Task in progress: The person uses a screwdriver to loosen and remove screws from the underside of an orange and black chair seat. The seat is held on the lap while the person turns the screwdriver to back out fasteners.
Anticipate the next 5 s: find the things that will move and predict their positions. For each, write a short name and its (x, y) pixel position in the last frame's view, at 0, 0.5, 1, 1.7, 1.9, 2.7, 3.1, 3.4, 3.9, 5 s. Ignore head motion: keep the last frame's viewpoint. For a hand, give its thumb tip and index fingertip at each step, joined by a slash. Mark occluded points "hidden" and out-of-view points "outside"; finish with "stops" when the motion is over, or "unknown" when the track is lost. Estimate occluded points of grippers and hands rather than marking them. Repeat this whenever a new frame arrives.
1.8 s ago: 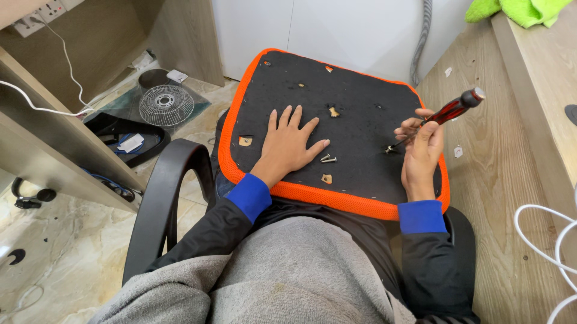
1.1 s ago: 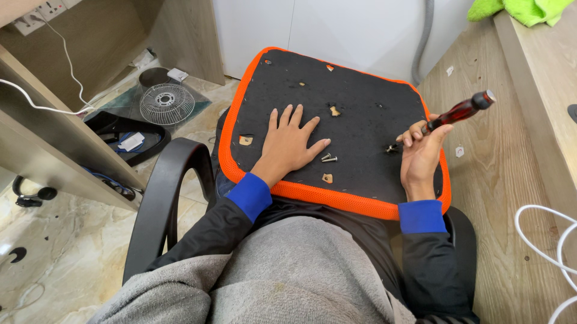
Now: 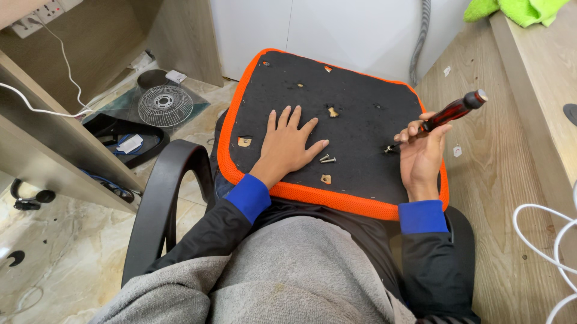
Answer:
red and black screwdriver: (437, 120) (431, 120) (442, 125) (423, 112) (429, 117) (430, 115) (428, 117) (428, 120) (433, 121) (426, 119)
right hand: (450, 126)/(425, 120) (438, 125)/(427, 115) (447, 128)/(431, 118) (412, 118)/(424, 106) (413, 112)/(424, 108) (424, 113)/(473, 87) (427, 118)/(469, 88) (432, 110)/(465, 89) (446, 111)/(475, 84) (443, 112)/(465, 82)

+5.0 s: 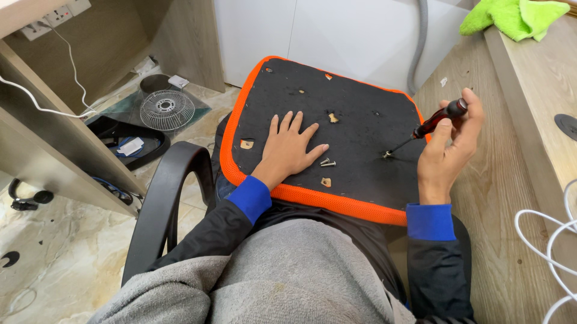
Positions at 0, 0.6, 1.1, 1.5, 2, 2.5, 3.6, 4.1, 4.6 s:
right hand: (444, 121)/(466, 92) (441, 117)/(467, 97) (443, 116)/(469, 98) (444, 119)/(465, 102) (438, 117)/(462, 102) (439, 117)/(465, 97) (454, 123)/(471, 97) (445, 126)/(461, 103) (447, 119)/(466, 101)

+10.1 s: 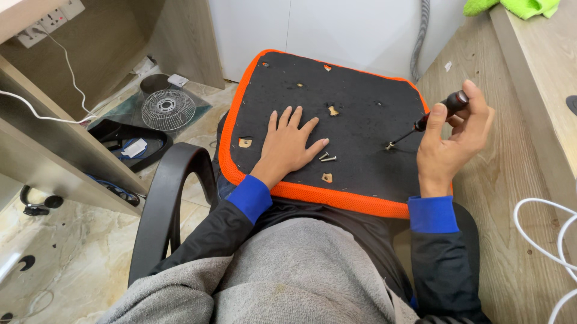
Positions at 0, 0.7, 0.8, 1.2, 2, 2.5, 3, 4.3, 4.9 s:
left hand: (326, 142)/(314, 118) (344, 152)/(338, 127) (345, 150)/(340, 126) (351, 141)/(342, 117) (352, 145)/(344, 122) stops
right hand: (443, 105)/(467, 85) (456, 111)/(475, 85) (451, 110)/(475, 88) (447, 108)/(466, 83) (448, 107)/(465, 80) (447, 109)/(466, 83) (443, 109)/(463, 84) (456, 106)/(471, 79) (450, 110)/(474, 79)

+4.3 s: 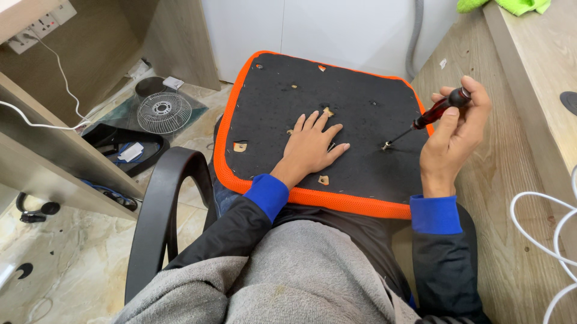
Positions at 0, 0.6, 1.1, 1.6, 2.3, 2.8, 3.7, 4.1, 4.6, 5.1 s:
red and black screwdriver: (427, 118) (427, 118) (424, 118) (424, 118) (423, 118) (426, 122) (414, 118) (408, 121) (413, 120) (416, 119)
right hand: (450, 107)/(465, 80) (444, 111)/(467, 80) (440, 108)/(457, 86) (436, 106)/(457, 86) (441, 105)/(457, 81) (448, 112)/(467, 80) (427, 106)/(441, 82) (423, 110)/(429, 85) (427, 107)/(437, 81) (424, 106)/(443, 85)

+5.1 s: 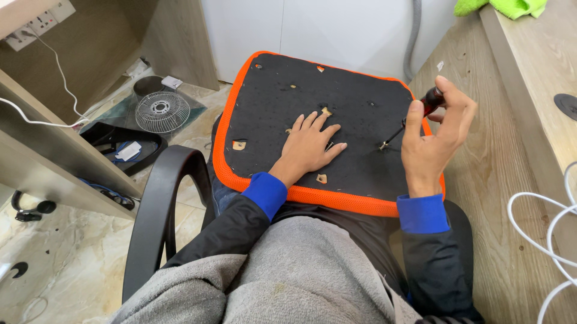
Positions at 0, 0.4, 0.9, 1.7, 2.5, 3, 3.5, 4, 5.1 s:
right hand: (422, 105)/(440, 84) (431, 106)/(442, 82) (423, 106)/(438, 83) (427, 108)/(439, 84) (404, 103)/(420, 87) (419, 100)/(439, 79) (421, 101)/(438, 81) (425, 104)/(441, 82) (437, 108)/(449, 83)

